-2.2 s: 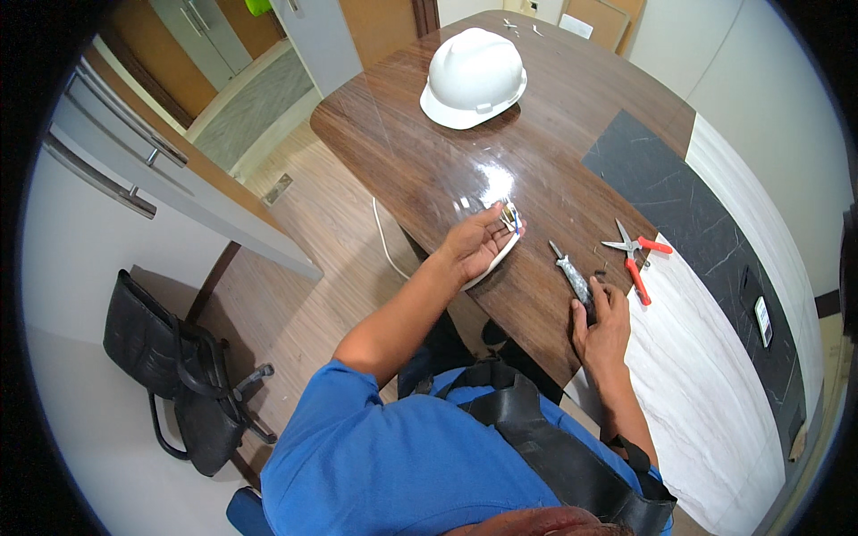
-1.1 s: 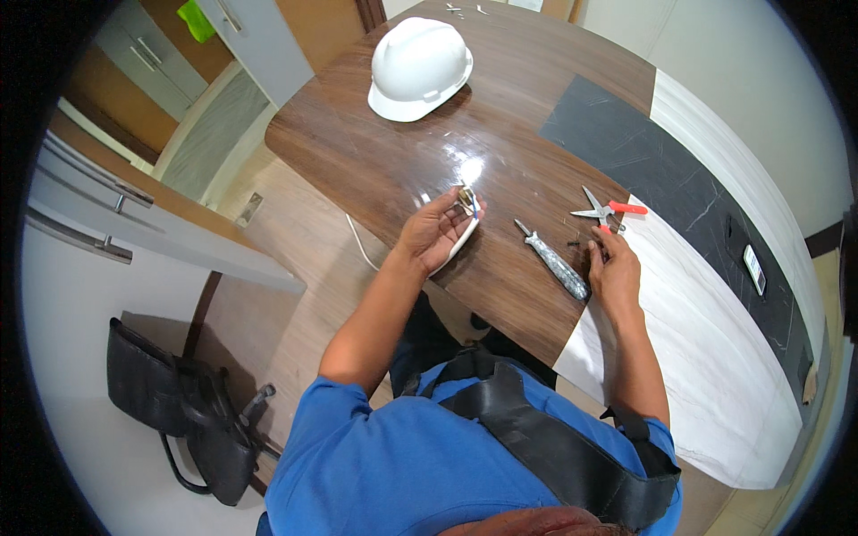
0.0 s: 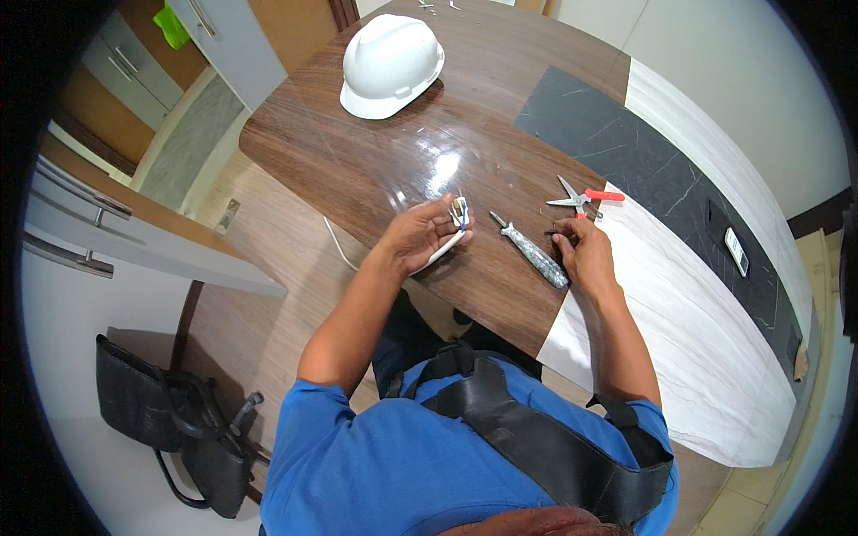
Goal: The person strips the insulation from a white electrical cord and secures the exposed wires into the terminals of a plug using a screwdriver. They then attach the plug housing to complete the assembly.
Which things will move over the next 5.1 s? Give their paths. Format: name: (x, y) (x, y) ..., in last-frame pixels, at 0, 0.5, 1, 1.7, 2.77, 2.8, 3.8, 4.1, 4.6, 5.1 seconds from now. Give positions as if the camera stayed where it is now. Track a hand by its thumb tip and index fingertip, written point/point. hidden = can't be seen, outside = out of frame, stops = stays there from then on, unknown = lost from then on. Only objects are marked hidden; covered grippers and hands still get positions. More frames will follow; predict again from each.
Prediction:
white plug insert with metal prongs: (459, 210) (464, 214) (464, 217) (474, 228) stops
small black cord clamp: (551, 232) (550, 230) (549, 230) (550, 226) (481, 237) (482, 236) hidden hidden hidden hidden
left hand: (446, 194)/(459, 200) (452, 199)/(462, 204) (453, 202)/(463, 206) (467, 212)/(475, 217) (468, 214)/(478, 228) (469, 215)/(478, 229) (467, 239)/(484, 230) stops
right hand: (560, 236)/(561, 224) (558, 235)/(556, 223) (558, 233)/(553, 220) (556, 227)/(557, 225) (486, 245)/(484, 238) (486, 244)/(484, 237) (483, 248)/(479, 241) (483, 249)/(478, 241) (494, 241)/(491, 234) (490, 240)/(484, 230)

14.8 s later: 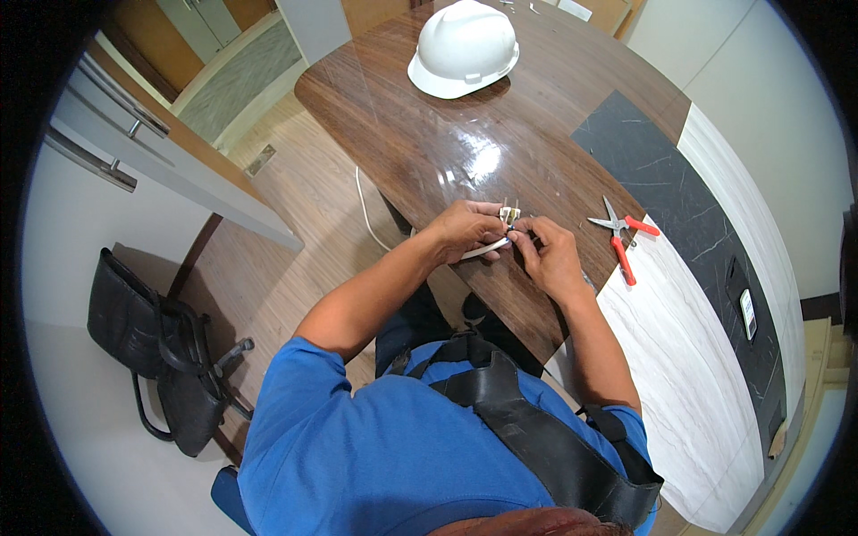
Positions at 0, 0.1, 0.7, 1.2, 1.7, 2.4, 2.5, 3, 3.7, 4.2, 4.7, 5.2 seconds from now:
right hand: (518, 234)/(519, 228) (519, 234)/(519, 227) (590, 229)/(585, 221) (590, 223)/(586, 219) (524, 222)/(523, 220) (515, 220)/(514, 218) (514, 220)/(515, 218) (512, 222)/(513, 218) stops

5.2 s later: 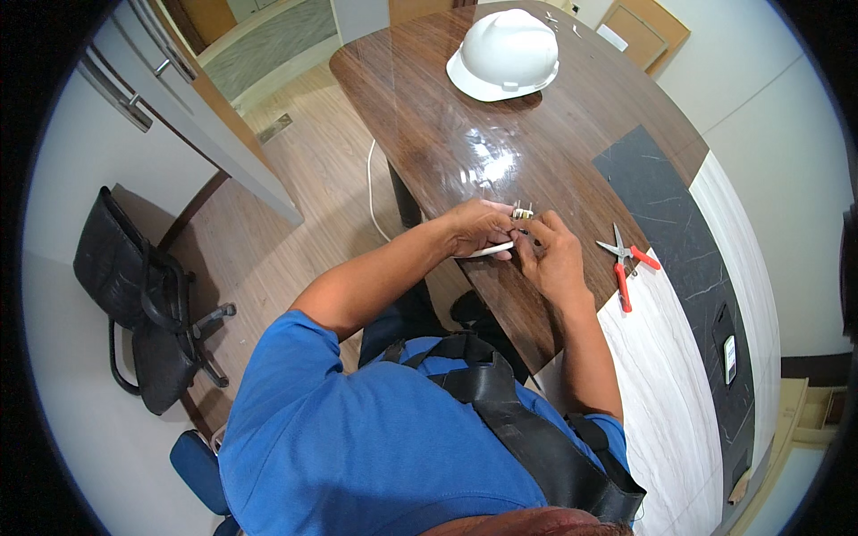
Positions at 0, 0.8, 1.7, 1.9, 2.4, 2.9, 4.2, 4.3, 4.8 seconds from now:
gray-handled screwdriver: (569, 279) (569, 279) (569, 279) (569, 279) (569, 279) (568, 276) (555, 206) stops
right hand: (522, 235)/(524, 227) (521, 237)/(525, 230) (520, 236)/(525, 229) (521, 235)/(526, 230) (605, 264)/(611, 260) (580, 307)/(600, 292) (562, 193)/(572, 167) stops

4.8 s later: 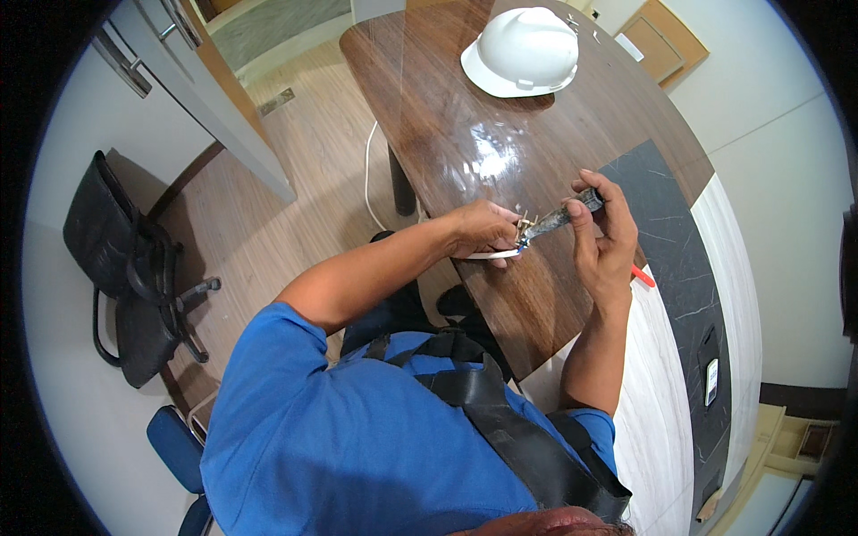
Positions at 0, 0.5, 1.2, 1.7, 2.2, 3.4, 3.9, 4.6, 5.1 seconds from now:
gray-handled screwdriver: (559, 216) (560, 217) (562, 217) (560, 219) (561, 219) (541, 220) stops
left hand: (519, 240)/(527, 239) (517, 241)/(525, 237) (519, 256)/(523, 225) (515, 259)/(522, 229) (521, 257)/(525, 234) (523, 258)/(524, 243) (517, 258)/(524, 241) stops
right hand: (569, 204)/(582, 176) (572, 203)/(583, 176) (574, 204)/(584, 177) (573, 203)/(582, 179) (572, 203)/(581, 177) (543, 217)/(546, 175) (540, 217)/(544, 176) (533, 216)/(540, 172) (542, 220)/(541, 178)

